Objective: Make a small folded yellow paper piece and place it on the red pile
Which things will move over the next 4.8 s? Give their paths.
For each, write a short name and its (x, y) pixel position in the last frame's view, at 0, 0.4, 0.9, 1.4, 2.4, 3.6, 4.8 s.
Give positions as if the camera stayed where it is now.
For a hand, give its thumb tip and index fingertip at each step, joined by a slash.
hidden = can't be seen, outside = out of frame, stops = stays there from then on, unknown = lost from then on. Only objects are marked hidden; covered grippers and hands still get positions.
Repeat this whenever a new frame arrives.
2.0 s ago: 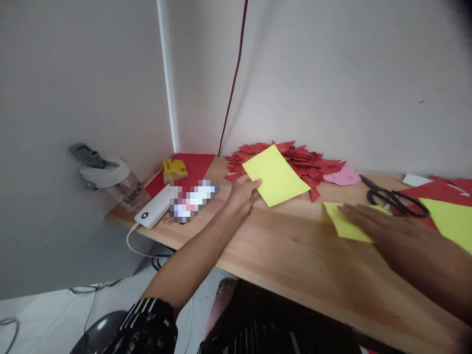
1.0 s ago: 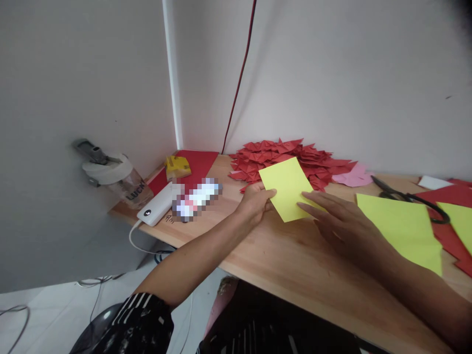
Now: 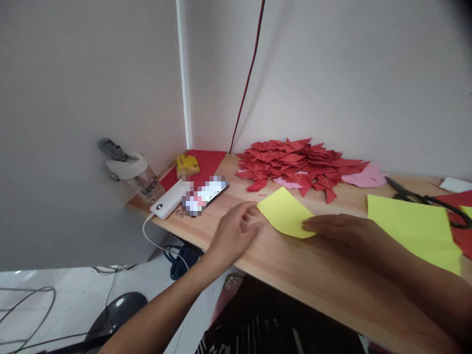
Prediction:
small yellow paper piece: (286, 212) (285, 213) (285, 213) (285, 213) (293, 214) (296, 205) (297, 214)
smartphone: (206, 195) (204, 197) (206, 196) (216, 190) (225, 168) stops
left hand: (258, 223)/(258, 205) (201, 212)/(189, 188) (197, 214)/(192, 187) (217, 208)/(204, 183) (300, 236)/(296, 211) (288, 215)/(295, 195) (285, 216)/(285, 224)
right hand: (330, 230)/(305, 230) (326, 230)/(305, 229) (326, 229)/(306, 230) (327, 230)/(305, 229) (325, 232)/(304, 229) (326, 217)/(325, 223) (329, 219)/(337, 230)

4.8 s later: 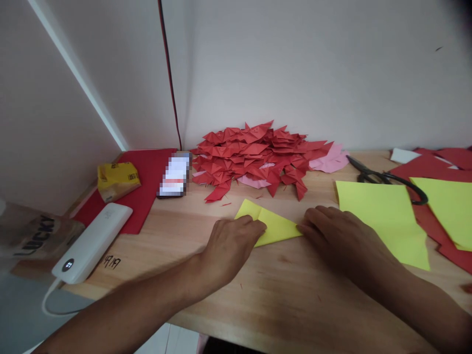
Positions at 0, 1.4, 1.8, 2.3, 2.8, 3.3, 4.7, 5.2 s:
small yellow paper piece: (268, 223) (271, 221) (267, 224) (269, 222) (257, 224) (260, 229) (261, 259) (269, 276)
left hand: (255, 232)/(256, 239) (254, 234)/(269, 225) (251, 234)/(267, 224) (268, 238)/(279, 225) (280, 307)/(269, 249) (265, 304)/(257, 255) (272, 326)/(283, 283) (250, 296)/(253, 260)
right hand: (303, 223)/(312, 234) (276, 278)/(268, 245) (292, 277)/(288, 234) (296, 269)/(293, 232) (294, 268)/(293, 232) (295, 276)/(297, 239) (268, 348)/(265, 284) (277, 345)/(277, 290)

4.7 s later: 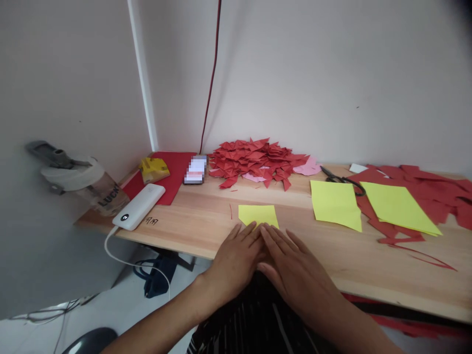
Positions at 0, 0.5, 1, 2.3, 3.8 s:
small yellow paper piece: (258, 217) (262, 230) (262, 226) (261, 226) (259, 267)
left hand: (263, 257)/(271, 234) (250, 240)/(252, 223) (253, 228)/(253, 205) (243, 279)/(249, 254) (245, 257)/(253, 242)
right hand: (260, 262)/(259, 231) (266, 268)/(267, 239) (249, 275)/(250, 244) (240, 279)/(233, 243) (267, 277)/(244, 271)

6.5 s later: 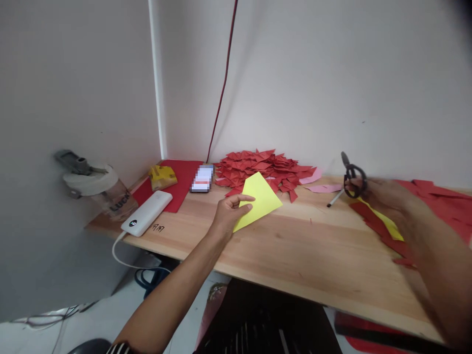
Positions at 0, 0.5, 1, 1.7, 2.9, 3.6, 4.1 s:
small yellow paper piece: (257, 200) (257, 199) (253, 176) (263, 178) (265, 181) stops
yellow paper sheet with a cut edge: (380, 218) (368, 214) stops
black scissors: (353, 177) (383, 166) (349, 184) (298, 211) stops
left hand: (256, 207)/(254, 201) (256, 206)/(254, 199) (252, 185)/(250, 176) (261, 188)/(259, 179) (262, 191)/(261, 183) (262, 191)/(260, 182) (264, 192)/(264, 184)
right hand: (353, 177)/(349, 185) (369, 172)/(358, 169) unknown

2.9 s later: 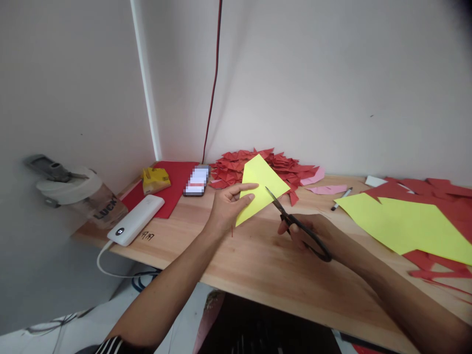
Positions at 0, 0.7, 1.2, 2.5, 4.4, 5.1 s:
small yellow paper piece: (260, 185) (260, 185) (263, 187) (268, 191) (273, 202) (277, 204)
left hand: (256, 196)/(256, 186) (256, 196)/(255, 185) (259, 197)/(259, 187) (265, 202)/(265, 191) (270, 213)/(272, 200) (272, 215)/(275, 202)

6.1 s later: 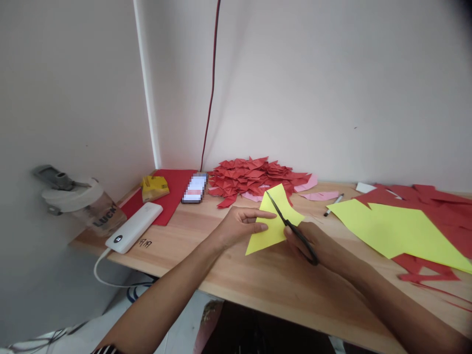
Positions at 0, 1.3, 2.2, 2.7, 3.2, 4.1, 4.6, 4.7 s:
small yellow paper piece: (271, 218) (265, 227) (228, 195) (242, 201) (248, 205) (261, 203) stops
black scissors: (292, 228) (294, 223) (293, 216) hidden hidden (428, 220) stops
yellow paper offcut: hidden (296, 206) (281, 210) (335, 209) (444, 206) stops
left hand: (271, 229)/(275, 216) (269, 229)/(273, 214) (228, 191)/(226, 183) (242, 201)/(238, 198) (247, 202)/(234, 200) (259, 212)/(252, 204) (263, 216)/(262, 215) (261, 213)/(261, 215)
right hand: (280, 232)/(302, 253) (281, 226)/(303, 249) (295, 221)/(302, 226) unknown

